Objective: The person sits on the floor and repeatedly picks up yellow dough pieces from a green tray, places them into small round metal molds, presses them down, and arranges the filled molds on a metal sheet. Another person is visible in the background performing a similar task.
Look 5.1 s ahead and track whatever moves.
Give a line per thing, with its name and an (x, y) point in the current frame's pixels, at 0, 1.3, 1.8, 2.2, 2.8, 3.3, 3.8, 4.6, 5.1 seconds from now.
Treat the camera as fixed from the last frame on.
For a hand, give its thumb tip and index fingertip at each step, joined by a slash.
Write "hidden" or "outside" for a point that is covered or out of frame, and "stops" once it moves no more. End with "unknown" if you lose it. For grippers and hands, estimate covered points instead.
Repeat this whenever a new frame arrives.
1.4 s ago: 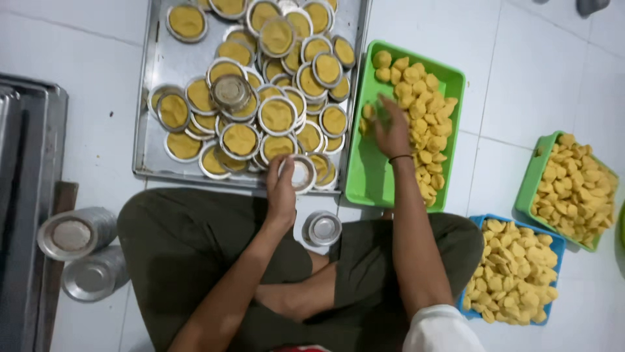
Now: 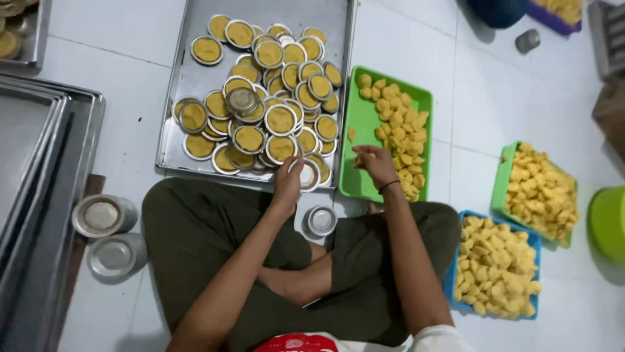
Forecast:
round metal mold: (306, 175) (298, 169) (304, 167) (301, 167) (302, 170) (295, 170) (297, 160) (315, 173) (315, 173)
yellow dough piece: (363, 159) (297, 166) (304, 164) (302, 165) (301, 169) (296, 170) (299, 159) (316, 172) (316, 172)
yellow dough piece: hidden hidden hidden hidden hidden hidden hidden (387, 139) (382, 152)
left hand: (302, 160)/(302, 158) (295, 156)/(297, 148) (312, 161)/(312, 139) (298, 154)/(301, 144) (311, 168)/(302, 147) (309, 159)/(305, 154) (279, 155)/(282, 150) (298, 160)/(298, 155) (308, 161)/(309, 157)
right hand: (361, 154)/(355, 148) (295, 169)/(300, 145) (311, 153)/(303, 150) (304, 161)/(302, 145) (311, 154)/(312, 152) (308, 159)/(311, 155) (321, 157)/(324, 152) (392, 142)/(394, 141) (365, 141)/(374, 152)

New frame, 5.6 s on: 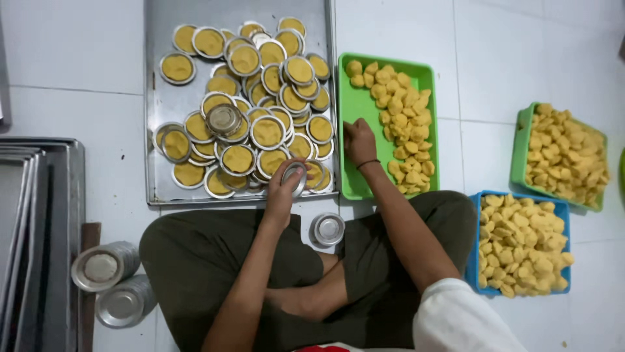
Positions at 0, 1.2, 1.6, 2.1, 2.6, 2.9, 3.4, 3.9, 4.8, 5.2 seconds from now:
round metal mold: (293, 178) (295, 171) (295, 171) (298, 171) (299, 172) (328, 98) hidden hidden hidden hidden
round metal mold: (328, 229) (328, 229) (328, 229) (328, 229) (328, 229) (328, 229) (331, 231) (304, 201) (317, 201) (311, 200)
yellow dough piece: (358, 137) (296, 164) (294, 170) (297, 171) (299, 172) (328, 98) hidden hidden hidden hidden
yellow dough piece: hidden hidden hidden hidden hidden hidden (417, 140) (395, 149) (357, 136) (366, 138)
left hand: (302, 169)/(304, 160) (288, 159)/(297, 157) (295, 165)/(294, 154) (299, 170)/(295, 151) (301, 168)/(296, 153) (343, 224)/(336, 203) (324, 234)/(333, 217) (313, 203)/(301, 209) (324, 205)/(313, 210) (317, 200)/(307, 206)
right hand: (347, 132)/(341, 125) (292, 168)/(290, 157) (299, 170)/(297, 156) (304, 167)/(299, 153) (304, 171)/(301, 156) (364, 146)/(372, 111) (407, 142)/(414, 141) (399, 132)/(401, 147) (347, 137)/(352, 125) (354, 144)/(352, 137)

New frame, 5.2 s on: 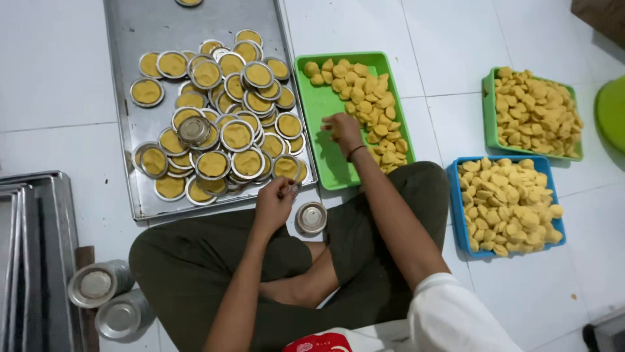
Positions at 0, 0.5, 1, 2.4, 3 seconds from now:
round metal mold: (288, 191) (300, 188) (298, 184) (283, 174) (273, 166)
yellow dough piece: (336, 127) (394, 139) (375, 133) (316, 164) (273, 165)
left hand: (294, 190)/(285, 196) (304, 190)/(294, 197) (303, 185)/(292, 192) (282, 166)/(277, 175) (269, 161)/(273, 154)
right hand: (326, 135)/(322, 129) (387, 134)/(388, 144) (362, 139)/(370, 125) (300, 155)/(319, 169) (268, 162)/(275, 152)

